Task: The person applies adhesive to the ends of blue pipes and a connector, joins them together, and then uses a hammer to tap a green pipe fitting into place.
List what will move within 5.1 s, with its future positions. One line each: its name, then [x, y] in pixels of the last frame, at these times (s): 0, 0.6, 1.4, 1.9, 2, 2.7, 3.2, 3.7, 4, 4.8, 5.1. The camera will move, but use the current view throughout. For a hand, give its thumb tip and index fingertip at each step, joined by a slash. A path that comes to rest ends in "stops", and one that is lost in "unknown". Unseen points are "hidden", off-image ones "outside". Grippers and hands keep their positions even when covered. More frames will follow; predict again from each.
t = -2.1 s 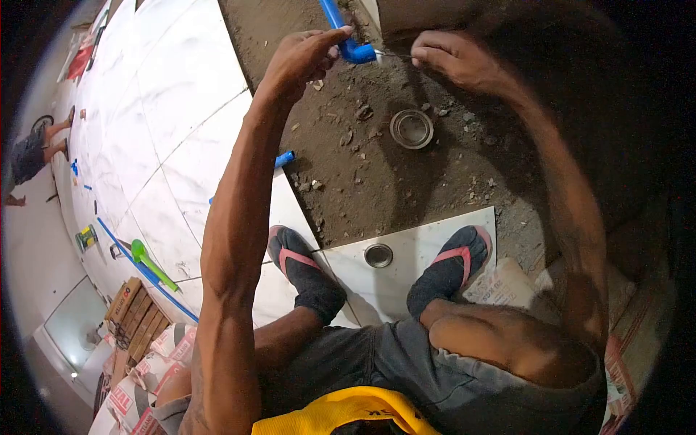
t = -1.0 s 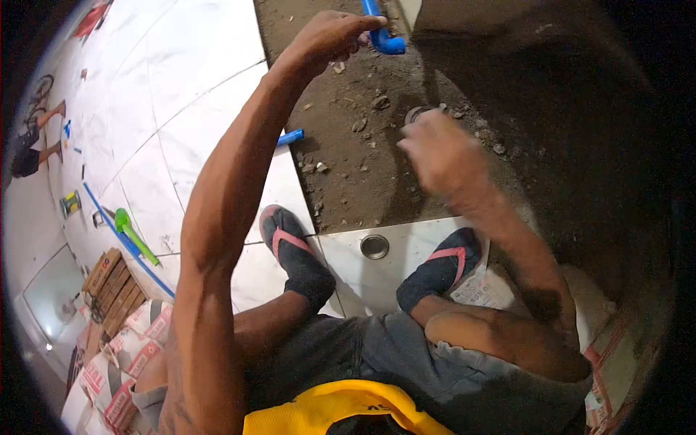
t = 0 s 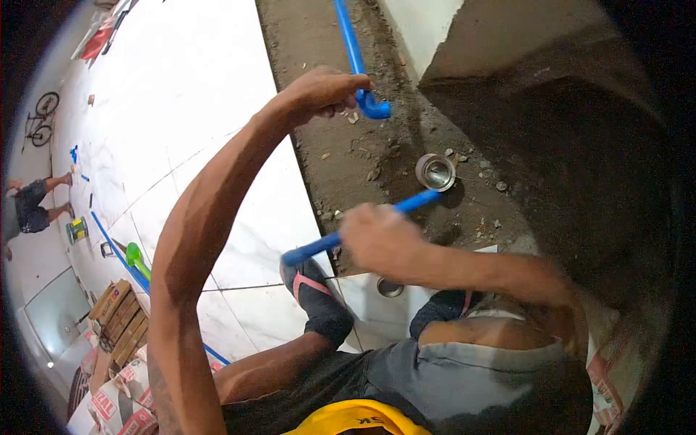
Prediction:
long blue pipe with elbow: [351, 46] [376, 34] [375, 41] [378, 41] [378, 42] [374, 42] [369, 42] [367, 38] [368, 43] [370, 57] [371, 56]
short blue pipe: [364, 227] [505, 117] [480, 109] [478, 105] [478, 105] [475, 106] [468, 107] [480, 113] [501, 120] [475, 126] [469, 121]
left hand: [369, 84]/[355, 103] [390, 79]/[386, 96] [387, 79]/[382, 96] [392, 78]/[385, 97] [393, 78]/[387, 97] [389, 81]/[385, 96] [383, 83]/[378, 100] [384, 86]/[381, 102] [383, 84]/[381, 98] [382, 85]/[379, 103] [382, 79]/[381, 103]
right hand: [358, 244]/[360, 236] [526, 121]/[520, 118] [510, 113]/[503, 107] [505, 109]/[497, 100] [504, 109]/[497, 100] [494, 108]/[487, 101] [526, 102]/[508, 99] [534, 86]/[514, 93] [559, 103]/[550, 105] [533, 142]/[528, 141] [523, 129]/[520, 130]

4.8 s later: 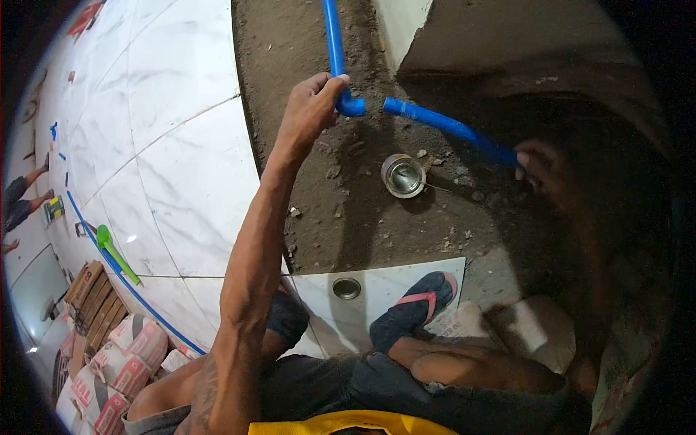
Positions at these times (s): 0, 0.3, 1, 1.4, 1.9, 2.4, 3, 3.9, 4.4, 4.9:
long blue pipe with elbow: [334, 41] [336, 40] [340, 42] [339, 41] [338, 42] [340, 43] [340, 43] [352, 44] [358, 37] [349, 38]
short blue pipe: [457, 128] [451, 122] [450, 118] [450, 117] [439, 110] [439, 109] [438, 108] [444, 111] [448, 108] [440, 111]
left hand: [345, 75]/[341, 96] [345, 68]/[342, 96] [349, 68]/[346, 95] [347, 69]/[345, 96] [344, 69]/[343, 102] [347, 71]/[345, 102] [347, 73]/[346, 101] [351, 72]/[349, 106] [363, 71]/[366, 93] [353, 73]/[357, 93]
right hand: [522, 160]/[517, 156] [513, 142]/[510, 141] [505, 126]/[504, 132] [499, 135]/[496, 126] [487, 120]/[483, 107] unknown

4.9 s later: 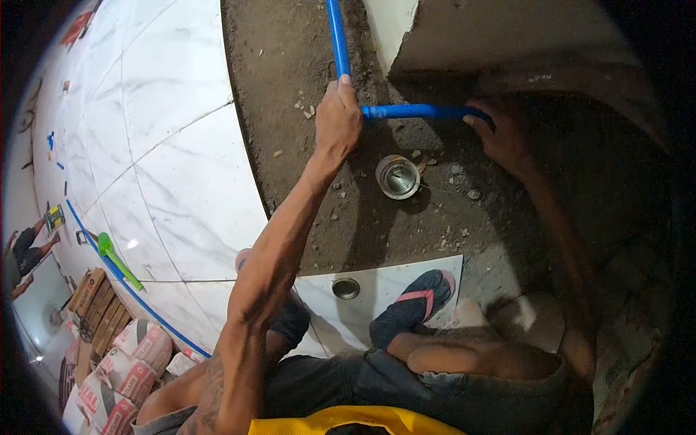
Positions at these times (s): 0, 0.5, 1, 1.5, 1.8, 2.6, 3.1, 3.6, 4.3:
long blue pipe with elbow: [338, 41] [338, 44] [332, 43] [325, 48] [324, 47] [328, 48] [335, 46] [332, 42] [327, 47]
short blue pipe: [433, 111] [431, 111] [429, 110] [418, 111] [417, 112] [420, 111] [424, 109] [444, 110] [441, 113]
left hand: [343, 77]/[349, 97] [343, 77]/[348, 95] [335, 75]/[339, 99] [329, 80]/[332, 106] [329, 80]/[334, 104] [333, 78]/[337, 102] [342, 75]/[343, 101] [340, 72]/[341, 100] [334, 79]/[337, 105]
right hand: [469, 118]/[471, 104] [467, 118]/[468, 104] [472, 115]/[476, 106] [452, 126]/[461, 111] [453, 124]/[470, 114] [456, 123]/[469, 111] [460, 118]/[471, 102] [422, 199]/[431, 187] [448, 213]/[453, 211]

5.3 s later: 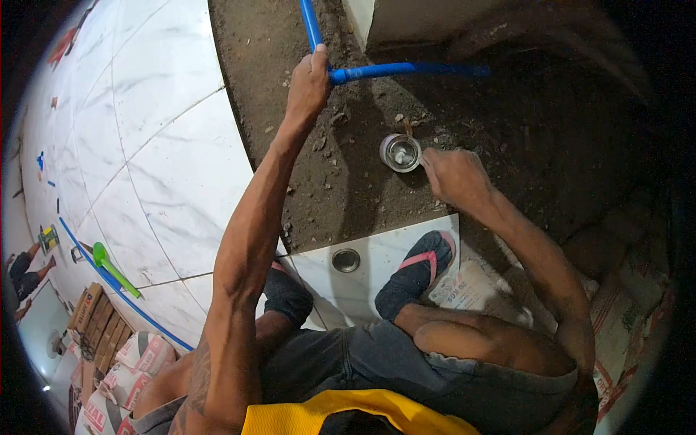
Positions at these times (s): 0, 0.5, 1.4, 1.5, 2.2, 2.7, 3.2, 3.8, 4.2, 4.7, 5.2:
wire applicator with white swab: [412, 159] [417, 143] [412, 160] [404, 121] [368, 102] [362, 57] [369, 90] [374, 75] [361, 57] [358, 58] [369, 75]
left hand: [320, 46]/[321, 73] [319, 47]/[322, 73] [323, 48]/[324, 71] [324, 48]/[326, 71] [329, 44]/[329, 69] [327, 41]/[327, 62] stops
right hand: [430, 166]/[435, 163] [436, 152]/[439, 147] [432, 176]/[433, 171] [433, 135]/[434, 126] [393, 128]/[399, 124] [388, 67]/[388, 58] [390, 120]/[397, 115] [402, 93]/[401, 85] [387, 71]/[389, 59] [393, 73]/[389, 64] [394, 98]/[395, 91]

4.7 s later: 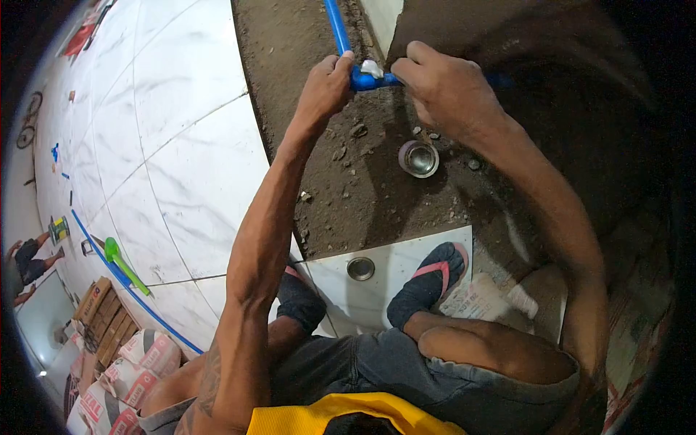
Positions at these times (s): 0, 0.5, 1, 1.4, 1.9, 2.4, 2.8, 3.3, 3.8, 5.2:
long blue pipe with elbow: [338, 28] [340, 25] [345, 12] [353, 4] [349, 9] [352, 10] [348, 13] [351, 26] [364, 66] [352, 41]
short blue pipe: [439, 77] [443, 75] [458, 71] [469, 68] [465, 68] [466, 68] [462, 68] [456, 75] [447, 83] [448, 81]
wire applicator with white swab: [381, 71] [392, 88] [397, 95] [394, 83] [402, 69] [399, 96] [403, 71] [435, 157] [427, 163] hidden
round metal can lid: [361, 269] [361, 269] [361, 269] [361, 269] [361, 269] [361, 269] [361, 269] [361, 269] [361, 269] [416, 155]
left hand: [351, 51]/[350, 73] [352, 51]/[351, 74] [358, 44]/[355, 68] [368, 37]/[364, 65] [362, 39]/[358, 64] [365, 38]/[360, 62] [362, 41]/[359, 66] [363, 50]/[361, 71] [364, 55]/[361, 80] [363, 59]/[359, 82]
right hand: [414, 86]/[410, 78] [414, 110]/[415, 103] [423, 122]/[413, 121] [410, 105]/[402, 107] [433, 97]/[417, 101] [426, 117]/[414, 121] [430, 86]/[428, 91] [454, 168]/[458, 168] [437, 171]/[444, 167] [411, 171]/[427, 137]

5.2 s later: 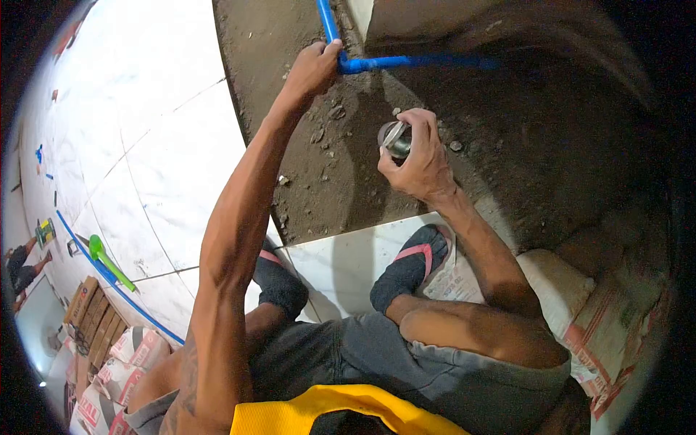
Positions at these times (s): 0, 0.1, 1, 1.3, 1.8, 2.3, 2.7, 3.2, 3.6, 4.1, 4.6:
long blue pipe with elbow: [328, 22] [327, 18] [323, 5] outside outside outside outside outside outside outside [324, 16]
short blue pipe: [427, 60] [428, 59] [417, 58] [385, 64] [386, 60] [391, 55] [445, 60] [399, 56] [414, 53] [429, 44] [422, 66]
round metal can lid: [394, 135] [396, 135] [407, 138] stops
green mallet: [108, 261] [108, 261] [108, 261] [108, 261] [108, 261] [108, 261] [106, 262] [108, 253] [112, 210] [327, 108] [341, 71]
left hand: [339, 39]/[335, 62] [338, 40]/[333, 62] [343, 43]/[340, 55] [344, 45]/[345, 57] [314, 79]/[304, 87] [126, 267]/[125, 266] [126, 281]/[121, 288] [121, 256]/[123, 260] [123, 263]/[111, 249] [255, 141]/[263, 118] [289, 87]/[299, 67]
right hand: [389, 151]/[404, 114] [390, 149]/[408, 118] [403, 105]/[413, 80] [386, 74]/[380, 36] [390, 46]/[402, 60] [392, 39]/[407, 58] [437, 52]/[438, 49] [411, 69]/[395, 52] [421, 69]/[411, 52] [415, 52]/[413, 40] [414, 75]/[407, 66]

